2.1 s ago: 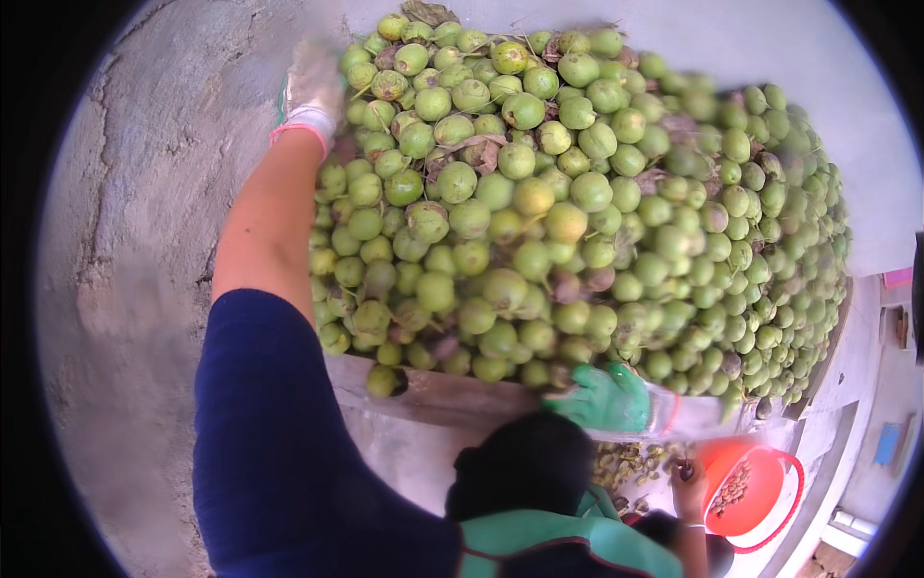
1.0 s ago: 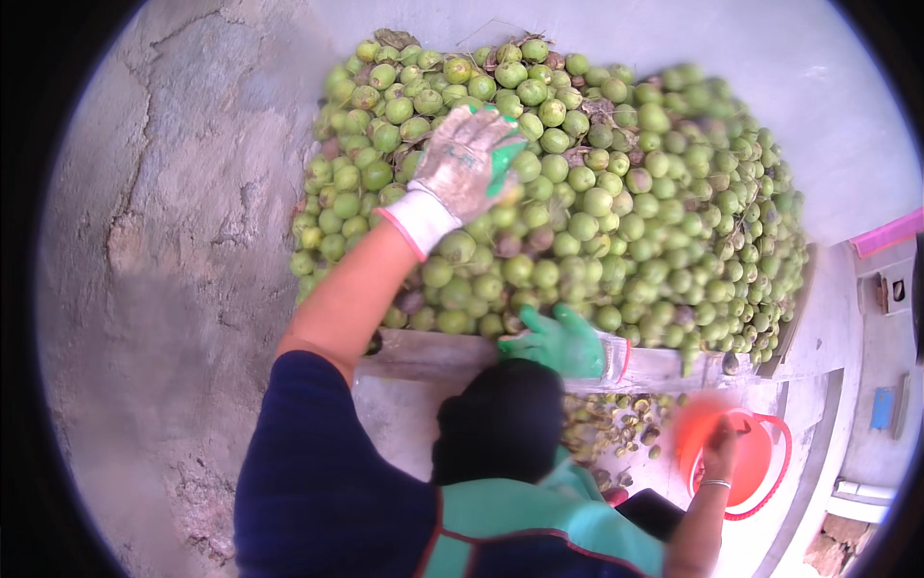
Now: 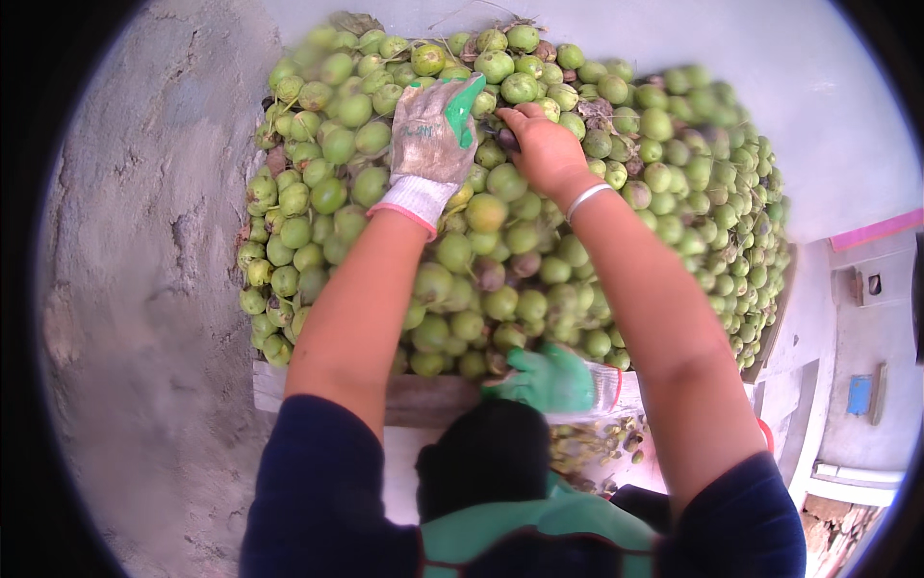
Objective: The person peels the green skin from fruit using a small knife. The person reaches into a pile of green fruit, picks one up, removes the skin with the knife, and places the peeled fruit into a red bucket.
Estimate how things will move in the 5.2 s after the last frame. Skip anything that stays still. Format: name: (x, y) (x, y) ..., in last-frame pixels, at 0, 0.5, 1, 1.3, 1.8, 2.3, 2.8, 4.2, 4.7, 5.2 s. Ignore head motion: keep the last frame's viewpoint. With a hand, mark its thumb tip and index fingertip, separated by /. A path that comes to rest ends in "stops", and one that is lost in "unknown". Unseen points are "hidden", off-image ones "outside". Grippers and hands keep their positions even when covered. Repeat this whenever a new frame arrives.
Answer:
small curved knife with dark handle: (505, 140) (723, 354) (693, 418) (675, 374) (677, 371) (760, 451) (724, 462) (715, 470) stops
round green fruit: (484, 104) (716, 334) hidden hidden hidden hidden hidden hidden hidden hidden
green fruit with cracked skin: hidden hidden hidden hidden (572, 89) (742, 450) (709, 457) (693, 470) (700, 463) (698, 462)
left hand: (467, 115)/(474, 81) (707, 360)/(709, 292) (508, 152)/(444, 98) (548, 107)/(549, 70) (571, 94)/(569, 64) (737, 461)/(759, 412) (708, 463)/(709, 444) (690, 486)/(709, 462) (691, 482)/(712, 453) (688, 474)/(700, 448)
right hand: (517, 146)/(505, 115) (691, 358)/(752, 303) (670, 424)/(689, 400) (655, 383)/(669, 359) (657, 382)/(670, 357) (742, 457)/(741, 446) (705, 469)/(712, 451) (703, 475)/(698, 463) (710, 470)/(710, 460) (704, 472)/(698, 457)

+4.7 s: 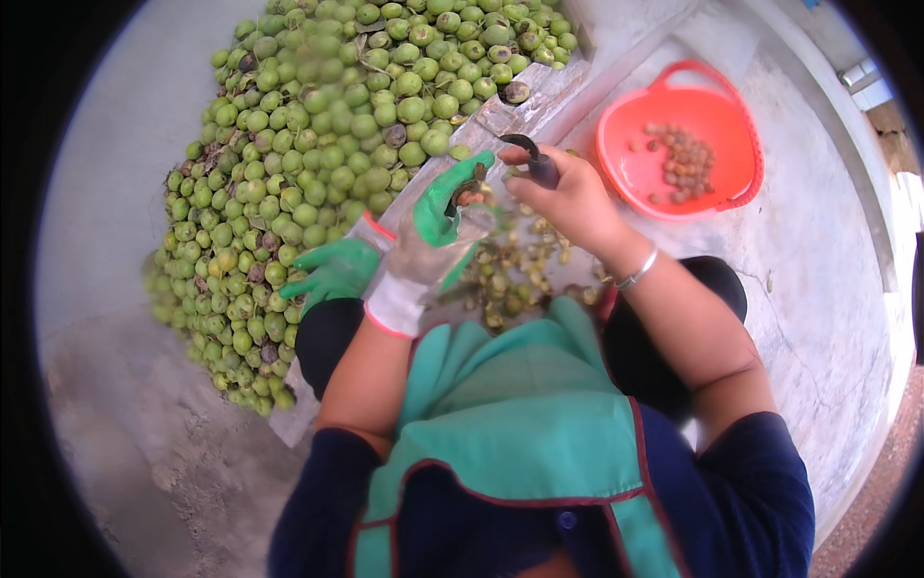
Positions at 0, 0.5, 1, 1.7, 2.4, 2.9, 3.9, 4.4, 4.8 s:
small curved knife with dark handle: (539, 163) (529, 171) (514, 185) (509, 176) (521, 184) (532, 174) (535, 179) (636, 130) (447, 156)
green fruit with cracked skin: (469, 194) (490, 191) (493, 200) (492, 193) (502, 191) (509, 189) (517, 171) hidden hidden
left hand: (491, 218)/(479, 168) (486, 213)/(483, 177) (465, 203)/(487, 187) (464, 213)/(471, 185) (494, 230)/(482, 182) (476, 202)/(473, 168) (490, 210)/(479, 189) (508, 232)/(487, 210) (427, 191)/(404, 151)
right hand: (506, 182)/(509, 171) (499, 192)/(499, 184) (487, 218)/(493, 186) (498, 195)/(491, 188) (498, 202)/(496, 202) (511, 200)/(505, 177) (525, 192)/(524, 170) (621, 137)/(621, 123) (429, 181)/(425, 159)

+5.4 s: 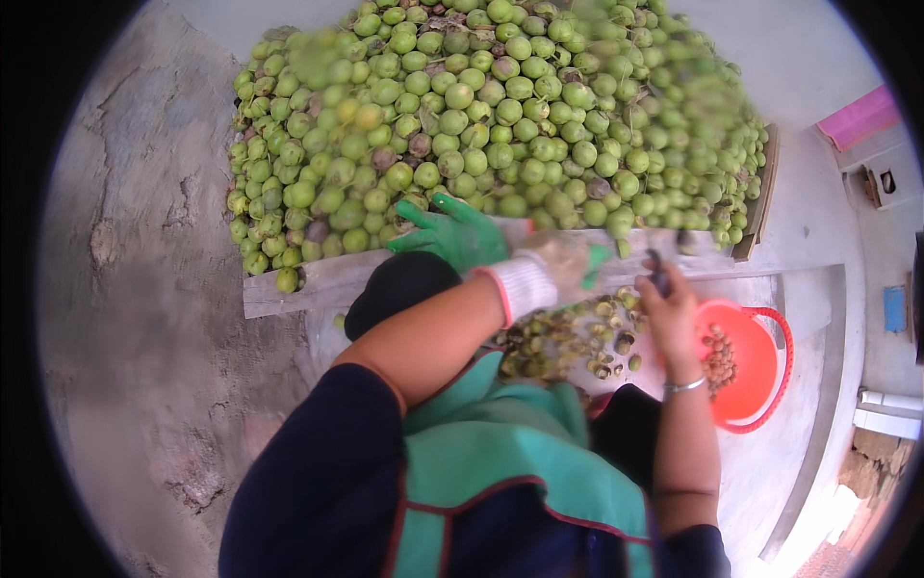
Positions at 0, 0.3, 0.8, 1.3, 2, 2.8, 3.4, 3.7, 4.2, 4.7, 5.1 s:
small curved knife with dark handle: (660, 276) (656, 270) (650, 274) (652, 267) (494, 109) (329, 13) (332, 24) stops
left hand: (599, 283)/(606, 254) (604, 284)/(611, 254) (600, 287)/(607, 255) (568, 143)/(559, 118) (384, 17)/(384, 20) (339, 13)/(338, 20) (347, 28)/(329, 25) stops
right hand: (641, 279)/(645, 266) (640, 274)/(643, 262) (635, 278)/(640, 266) (638, 274)/(642, 259) (410, 40)/(410, 13) (398, 4)/outside (392, 40)/(399, 48) (437, 10)/(429, 6) (432, 34)/(436, 27) (437, 23)/(442, 25) (459, 32)/(447, 30)

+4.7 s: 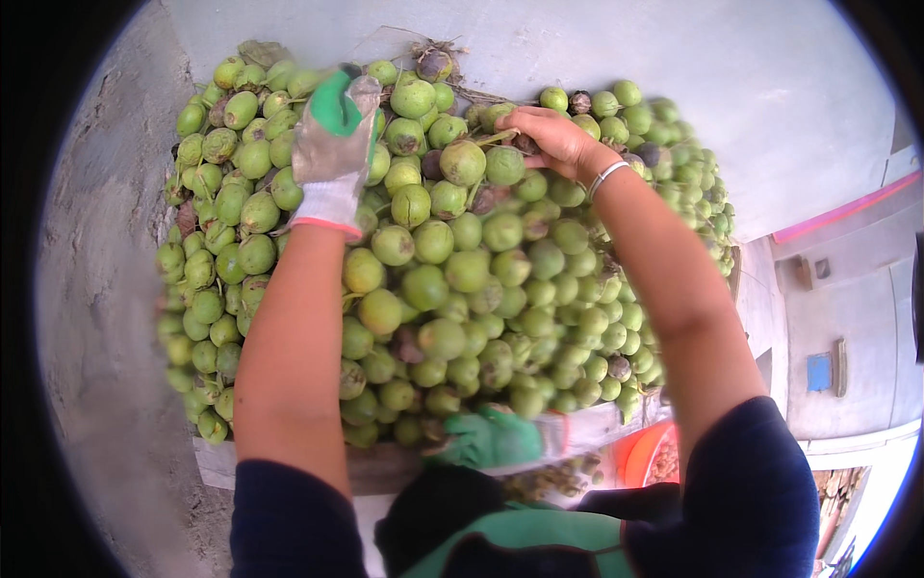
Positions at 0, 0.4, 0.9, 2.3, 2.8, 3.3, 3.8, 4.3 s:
small curved knife with dark handle: (351, 71) (349, 71) (345, 70) hidden (351, 102) (362, 99) (373, 95) hidden
small brown nut: hidden (497, 132) (540, 129) hidden hidden hidden hidden hidden
blackened fruit: (648, 155) (648, 155) (648, 155) (648, 155) (648, 155) (587, 96) (573, 167) (573, 167)
left hand: (379, 100)/(350, 75) (376, 98)/(346, 74) (376, 99)/(341, 73) (312, 99)/(288, 87) (391, 113)/(356, 104) (405, 106)/(373, 101) (401, 104)/(374, 100) (398, 103)/(370, 103)
right hand: (497, 128)/(496, 130) (505, 141)/(489, 130) (530, 143)/(516, 123) (674, 468)/(672, 461) (663, 176)/(662, 161) (592, 95)/(588, 83) (611, 129)/(600, 133) (575, 150)/(569, 139)

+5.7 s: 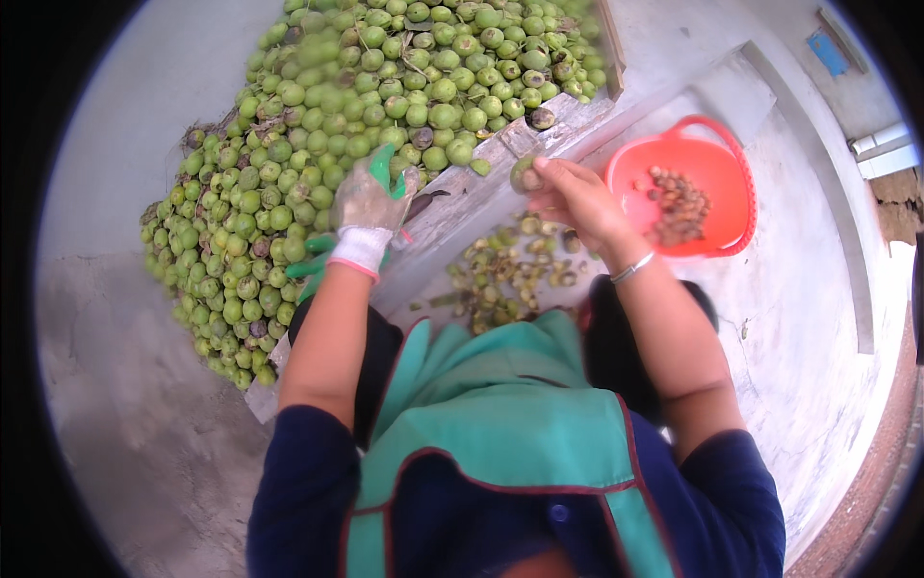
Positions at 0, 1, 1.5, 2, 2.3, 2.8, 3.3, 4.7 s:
small curved knife with dark handle: (420, 205) hidden hidden (455, 267) (450, 285) (512, 178) (492, 227) (492, 197)
green fruit with dark patch: (527, 175) (470, 224) (465, 224) (351, 202) (357, 222) (407, 188) (419, 203) (444, 200)
left hand: (415, 174)/(389, 147) (451, 217)/(458, 197) (447, 210)/(468, 198) (325, 186)/(357, 177) (321, 202)/(360, 191) (385, 165)/(427, 153) (410, 168)/(448, 143) (426, 171)/(458, 171)
right hand: (538, 161)/(527, 172) (457, 238)/(481, 211) (457, 228)/(467, 207) (501, 260)/(500, 248) (451, 288)/(457, 279) (525, 207)/(522, 167) (485, 244)/(491, 210) (475, 214)/(494, 198)

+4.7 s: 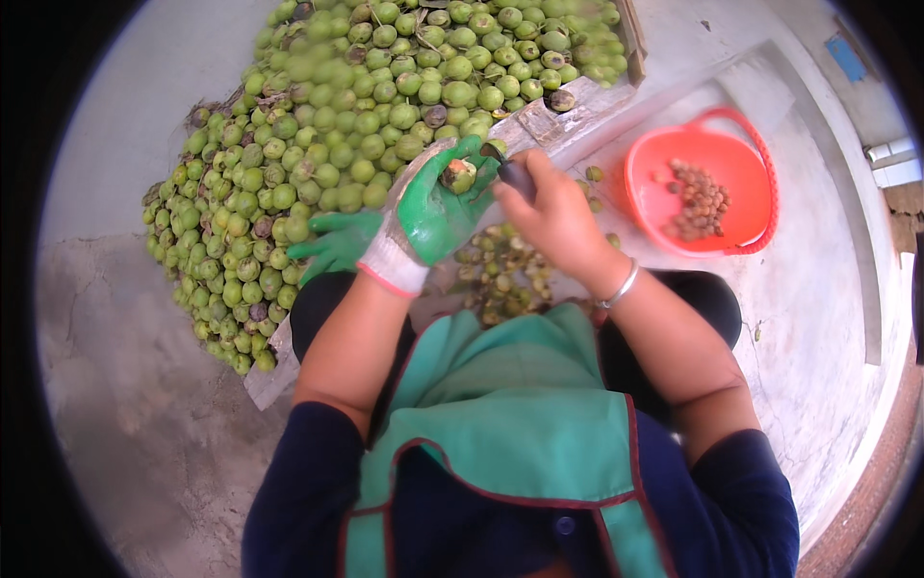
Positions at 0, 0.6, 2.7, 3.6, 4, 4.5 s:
small curved knife with dark handle: (513, 173) (517, 168) (518, 180) (503, 194) (516, 216) (509, 225)
green fruit with dark patch: (459, 176) (489, 180) (467, 181) hidden hidden hidden
left hand: (441, 145)/(475, 146) (462, 160)/(486, 161) (457, 150)/(480, 150) (477, 170)/(499, 169) (493, 184)/(516, 185) (480, 181)/(505, 179)
right hand: (494, 192)/(514, 175) (497, 197)/(522, 178) (498, 203)/(529, 189) (498, 212)/(515, 192) (510, 233)/(528, 223) (504, 243)/(518, 230)

